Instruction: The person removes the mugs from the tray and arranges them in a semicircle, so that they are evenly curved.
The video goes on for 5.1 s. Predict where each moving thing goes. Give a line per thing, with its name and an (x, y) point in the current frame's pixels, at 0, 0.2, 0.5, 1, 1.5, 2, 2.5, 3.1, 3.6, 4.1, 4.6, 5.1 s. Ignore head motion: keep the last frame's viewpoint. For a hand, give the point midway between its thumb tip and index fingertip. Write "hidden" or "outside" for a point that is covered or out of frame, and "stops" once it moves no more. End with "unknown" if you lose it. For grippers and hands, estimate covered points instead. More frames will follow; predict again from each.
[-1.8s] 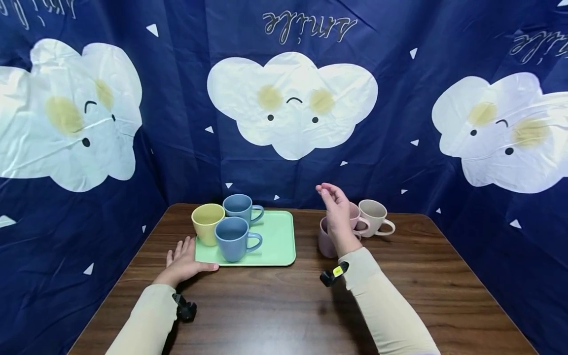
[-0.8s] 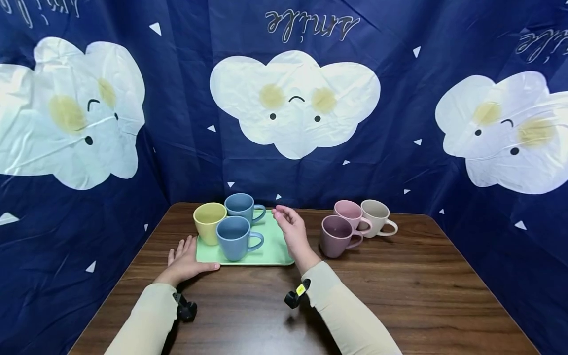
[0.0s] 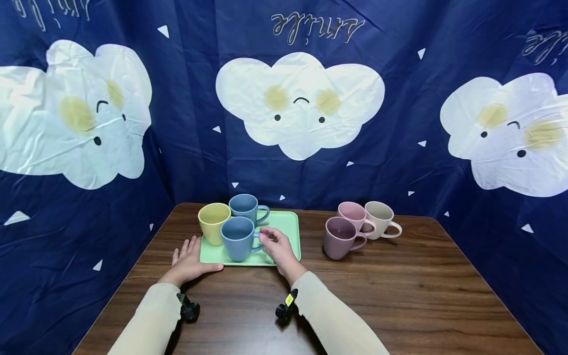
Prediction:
blue mug: (238, 239) (238, 239) (238, 239) (241, 238) (248, 232) (259, 226) (278, 220) (301, 208) (318, 200) (339, 198) (360, 196) (381, 195)
right hand: (251, 234) (248, 234) (246, 236) (249, 235) (258, 230) (270, 225) (288, 220) (311, 208) (329, 201) (351, 199) (373, 199) (394, 199)

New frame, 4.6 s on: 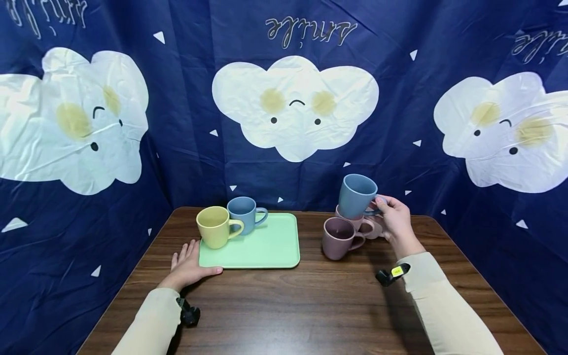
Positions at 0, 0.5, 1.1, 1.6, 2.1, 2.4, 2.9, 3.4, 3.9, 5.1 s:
blue mug: (357, 196) (377, 195) (396, 195) (410, 197) (414, 202) (415, 206) (411, 212) (410, 221) (407, 225) (403, 225)
right hand: (370, 198) (391, 198) (411, 198) (424, 201) (428, 206) (427, 211) (423, 219) (421, 226) (418, 231) (412, 230)

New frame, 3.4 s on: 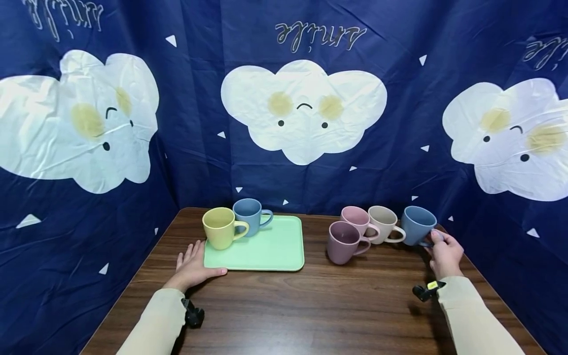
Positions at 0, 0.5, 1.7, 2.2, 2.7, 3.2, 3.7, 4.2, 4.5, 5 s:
right hand: (428, 231) (425, 236) (419, 235) (419, 235) (434, 223) (416, 193) (370, 179) (323, 177) (300, 185) (277, 203)

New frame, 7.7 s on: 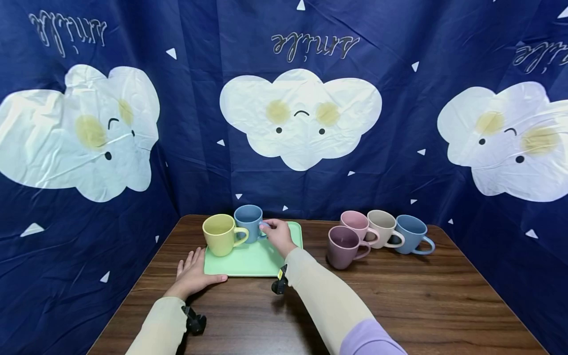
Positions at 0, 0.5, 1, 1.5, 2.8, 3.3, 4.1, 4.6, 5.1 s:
blue mug: (248, 223) (254, 226) (259, 229) (264, 236) (274, 235) (294, 225) (335, 217) (364, 215) (387, 212)
right hand: (253, 225) (259, 226) (265, 228) (271, 235) (284, 232) (305, 222) (346, 215) (377, 214) (401, 211)

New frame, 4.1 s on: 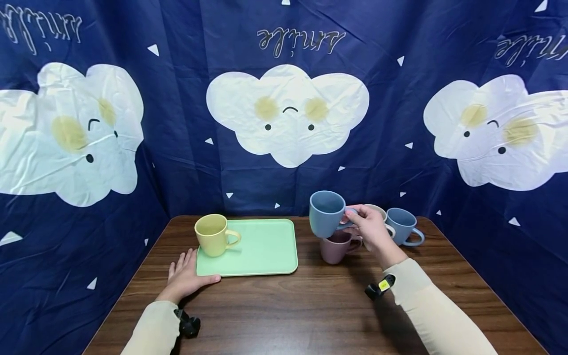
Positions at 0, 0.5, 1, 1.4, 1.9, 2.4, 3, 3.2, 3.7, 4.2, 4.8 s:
blue mug: (327, 214) (356, 210) (378, 206) (395, 208) (413, 207) (426, 207) (437, 212) (438, 215) (437, 224) (433, 232) (430, 239)
right hand: (338, 212) (368, 209) (391, 205) (411, 208) (429, 208) (443, 209) (454, 215) (454, 219) (451, 229) (447, 238) (443, 246)

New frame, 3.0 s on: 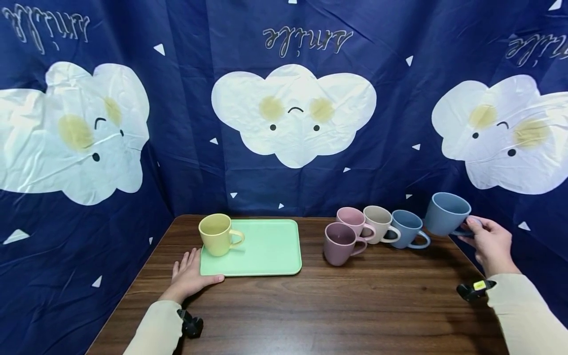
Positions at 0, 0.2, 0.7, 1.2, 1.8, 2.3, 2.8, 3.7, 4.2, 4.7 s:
blue mug: (446, 214) (447, 217) (445, 227) (441, 234) (438, 242) stops
right hand: (462, 218) (462, 222) (459, 232) (454, 241) (450, 249) (444, 250) (441, 250) (415, 203) (356, 192) (303, 192)

